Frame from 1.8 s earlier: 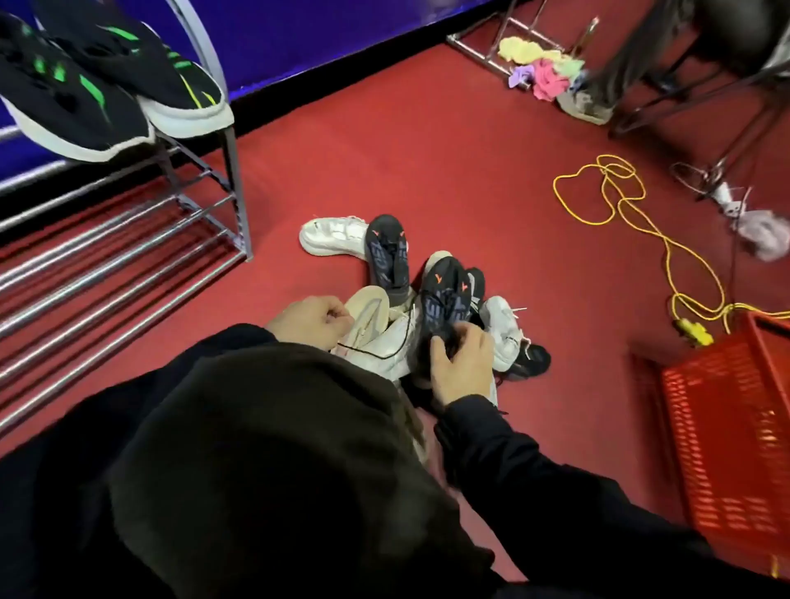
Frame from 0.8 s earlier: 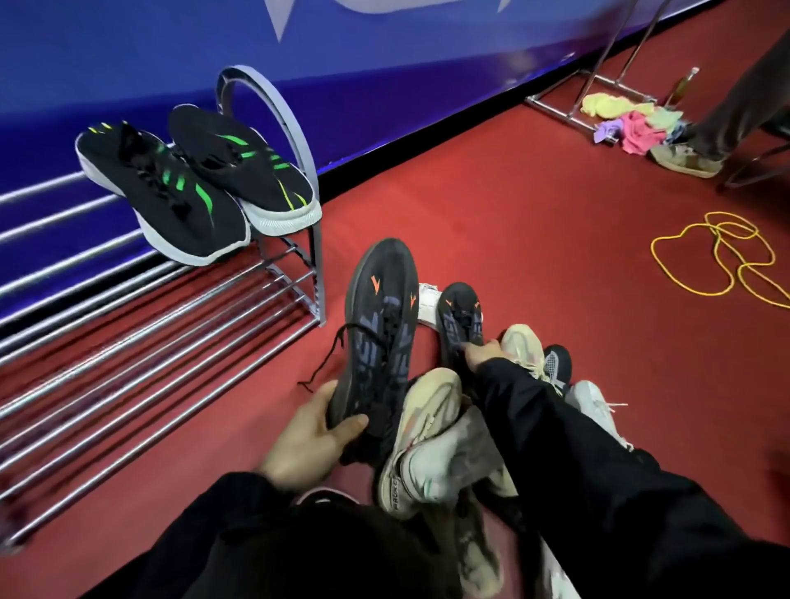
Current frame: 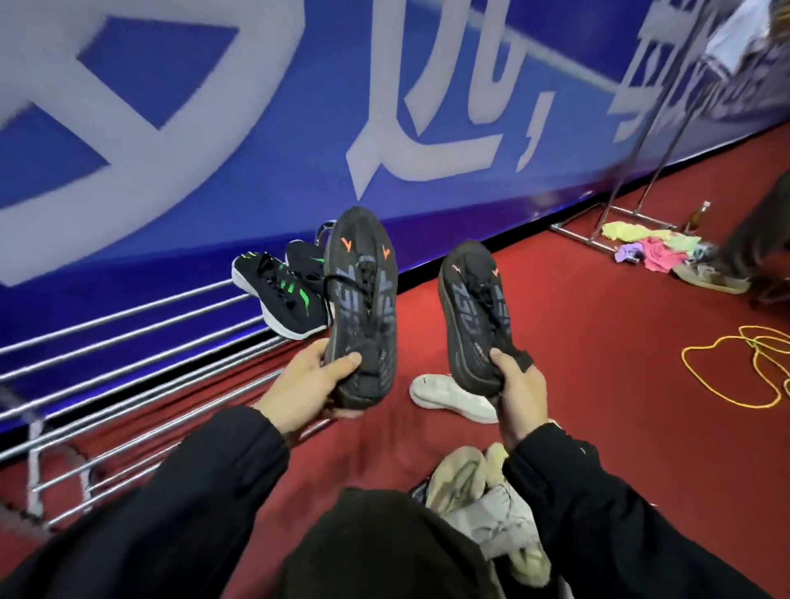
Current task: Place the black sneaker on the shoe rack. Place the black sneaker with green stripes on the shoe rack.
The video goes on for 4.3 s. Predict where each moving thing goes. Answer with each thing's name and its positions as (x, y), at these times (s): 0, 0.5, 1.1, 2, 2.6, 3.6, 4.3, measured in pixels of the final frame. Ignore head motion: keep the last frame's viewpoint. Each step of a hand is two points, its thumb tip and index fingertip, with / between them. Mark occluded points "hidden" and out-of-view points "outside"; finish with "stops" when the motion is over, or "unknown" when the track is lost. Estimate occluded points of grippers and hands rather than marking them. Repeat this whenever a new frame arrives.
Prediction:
black sneaker with orange marks: (360, 306) outside outside outside stops
black sneaker with orange marks: (476, 317) (184, 244) outside (93, 327) (82, 342) (90, 356) (90, 356)
black sneaker with green stripes: (279, 294) (279, 294) (279, 294) (279, 294) (279, 294) (287, 277) (262, 297)
left hand: (361, 357)/(366, 352) outside outside (46, 342)/(42, 361) (108, 388)/(84, 383) (167, 308)/(205, 329) (266, 329)/(272, 332)
right hand: (488, 353)/(481, 351) (225, 255)/(214, 261) outside/(32, 376) (116, 339)/(126, 339) (111, 360)/(121, 361) (332, 226)/(308, 227) (266, 317)/(262, 311)

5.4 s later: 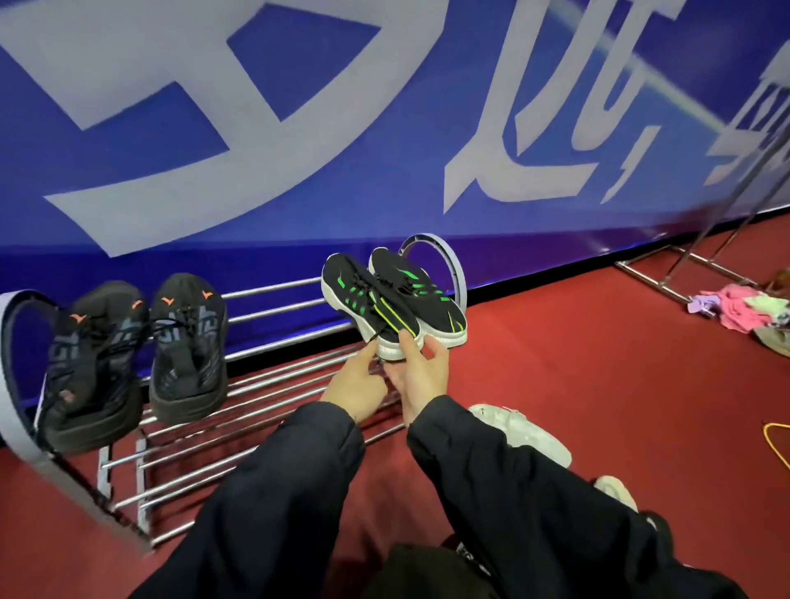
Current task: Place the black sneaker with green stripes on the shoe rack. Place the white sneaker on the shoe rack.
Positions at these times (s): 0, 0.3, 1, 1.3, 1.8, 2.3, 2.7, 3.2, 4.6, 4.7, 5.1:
white sneaker with green heel stripe: hidden hidden (544, 595) (555, 597) (565, 549) (544, 553) (533, 517) (540, 439) (517, 486) (510, 479) (504, 457)
white sneaker with green heel stripe: hidden hidden hidden outside outside outside outside outside outside (637, 598) (607, 481)
white sneaker with black lettering: hidden hidden outside outside outside outside (696, 579) (646, 489) (610, 537) (610, 537) hidden
left hand: (378, 383)/(391, 337) (396, 382)/(398, 371) (503, 521)/(506, 523) (527, 542)/(528, 545) (544, 587)/(525, 559) (531, 571)/(523, 561) (529, 505)/(523, 538) (532, 434)/(524, 477) (516, 474)/(496, 506) (510, 470)/(488, 507) (490, 446)/(471, 475)
right hand: (397, 336)/(414, 335) (421, 375)/(413, 375) (596, 561)/(607, 560) outside (592, 560)/(587, 563) outside outside (654, 536)/(648, 535) outside outside (626, 532)/(585, 517)

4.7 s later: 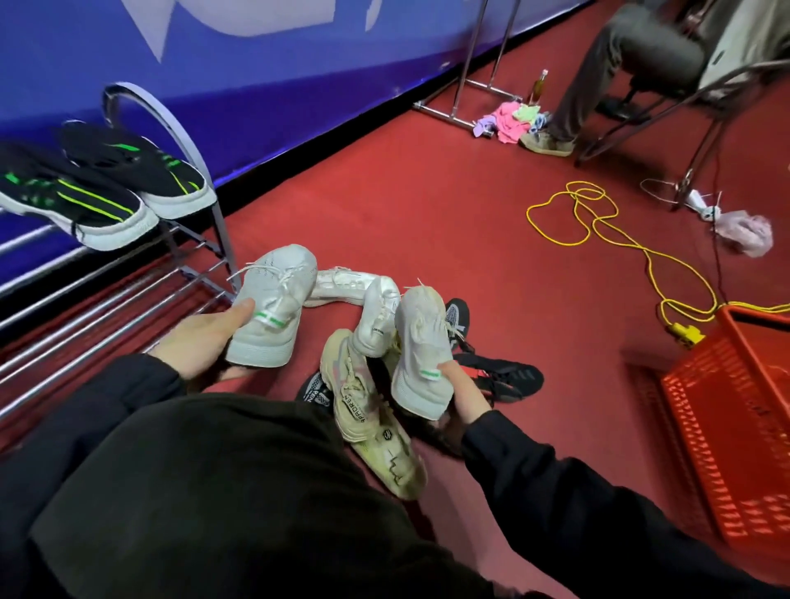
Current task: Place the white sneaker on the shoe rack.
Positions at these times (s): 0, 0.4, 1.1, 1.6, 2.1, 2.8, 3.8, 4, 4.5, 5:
white sneaker with green heel stripe: (272, 305) (247, 283) outside outside outside outside outside outside outside outside
white sneaker with green heel stripe: (422, 352) (370, 275) outside (4, 189) outside outside outside outside outside outside
left hand: (260, 295)/(266, 338) (199, 274)/(216, 314) outside outside outside outside outside outside outside (271, 335)/(269, 341)
right hand: (426, 364)/(415, 370) (366, 301)/(351, 309) outside (21, 189)/(41, 192) (18, 205)/(21, 215) outside outside/(8, 222) outside outside (334, 319)/(331, 322)

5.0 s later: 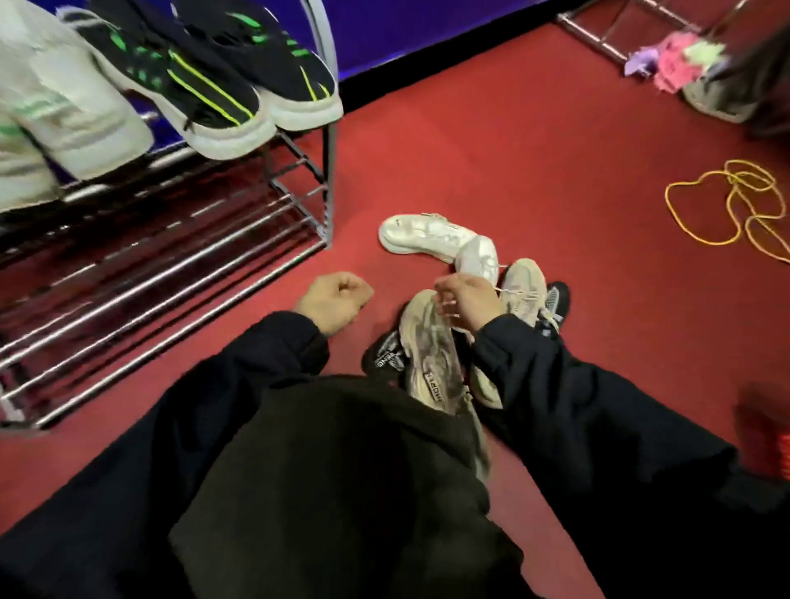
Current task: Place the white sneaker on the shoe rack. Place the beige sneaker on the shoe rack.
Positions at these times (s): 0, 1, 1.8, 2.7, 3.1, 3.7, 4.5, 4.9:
beige sneaker with pink accents: (431, 352) (406, 310) (406, 328) (277, 303) outside outside outside outside
beige sneaker with pink accents: (522, 291) (522, 291) (523, 295) (393, 286) (199, 307) (110, 295) (24, 315) (16, 318)
left hand: (369, 294)/(367, 301) (393, 325)/(396, 323) (395, 327)/(394, 338) (261, 320)/(275, 326) (12, 372)/outside outside outside outside
right hand: (439, 289)/(435, 292) (507, 367)/(512, 365) (513, 329)/(523, 333) (436, 315)/(427, 341) (267, 327)/(262, 347) (159, 307)/(143, 316) (35, 296)/(30, 312) (9, 304)/(52, 297)

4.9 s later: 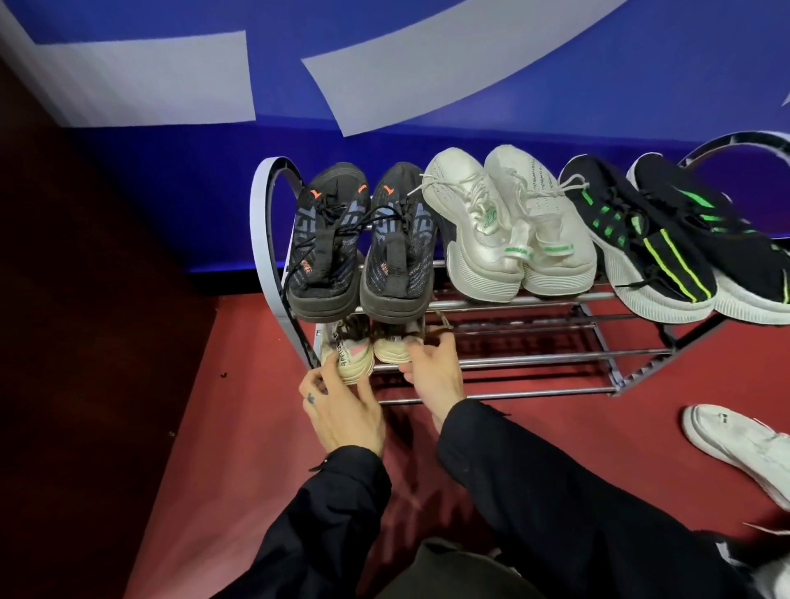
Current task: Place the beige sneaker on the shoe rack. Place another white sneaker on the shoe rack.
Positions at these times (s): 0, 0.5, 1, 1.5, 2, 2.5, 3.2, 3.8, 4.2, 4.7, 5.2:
white sneaker with black lettering: outside outside outside outside outside outside (616, 464) (590, 457) (479, 417) (424, 384) (457, 394)
white sneaker with black lettering: (741, 447) (741, 447) (741, 447) (741, 447) (741, 447) (741, 447) (775, 465) (707, 499) (558, 382) (469, 334) (484, 338)
left hand: (363, 379)/(335, 355) (362, 388)/(335, 361) (564, 485)/(561, 464) (624, 536)/(622, 512) (601, 537)/(604, 516) (666, 540)/(634, 512) (592, 503)/(588, 470) (560, 475)/(545, 446) (458, 462)/(442, 426) (413, 413)/(395, 389) (440, 428)/(426, 398)
right hand: (411, 337)/(426, 341) (416, 343)/(422, 342) (611, 497)/(606, 496) outside outside outside (738, 431)/(701, 442) (732, 537)/(736, 537) (587, 403)/(575, 384) (491, 333)/(493, 337) (504, 331)/(502, 342)

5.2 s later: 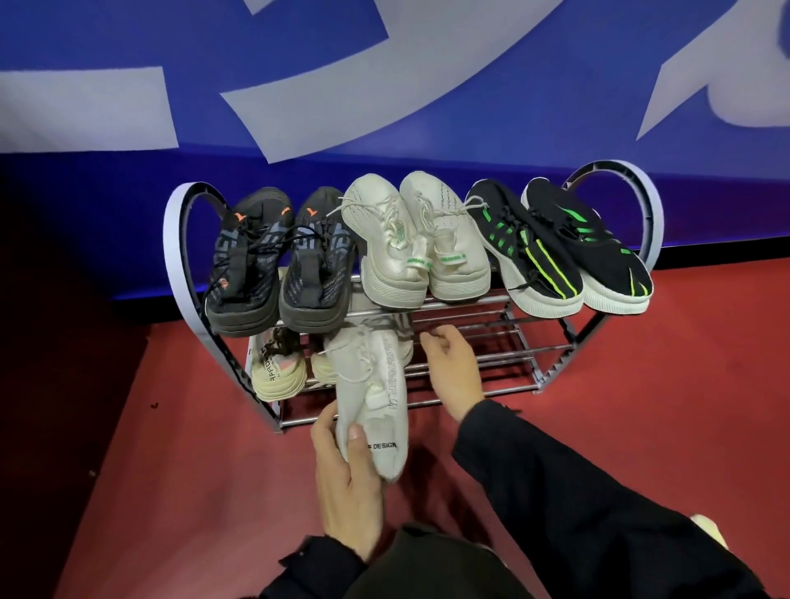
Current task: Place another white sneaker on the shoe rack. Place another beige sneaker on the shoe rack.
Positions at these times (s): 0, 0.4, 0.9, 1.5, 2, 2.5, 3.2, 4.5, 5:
white sneaker with black lettering: (370, 393) (458, 367) (439, 340) (437, 337) (459, 334) (459, 334) (459, 334) hidden hidden
yellowish beige sneaker: outside outside outside outside outside outside (644, 493) (497, 416) (497, 351)
yellowish beige sneaker: outside outside outside outside outside outside outside (524, 379) (484, 342)
left hand: (355, 426)/(346, 401) (448, 385)/(428, 360) (421, 366)/(402, 338) (432, 377)/(412, 344) (531, 459)/(542, 449) (595, 522)/(602, 514) (582, 536)/(582, 503) (438, 403)/(425, 353) (438, 375)/(425, 333)
right hand: (422, 336)/(421, 346) (461, 387)/(457, 371) (452, 333)/(453, 339) (452, 332)/(455, 344) (551, 460)/(545, 470) outside outside (573, 405)/(561, 407) (510, 327)/(507, 330)

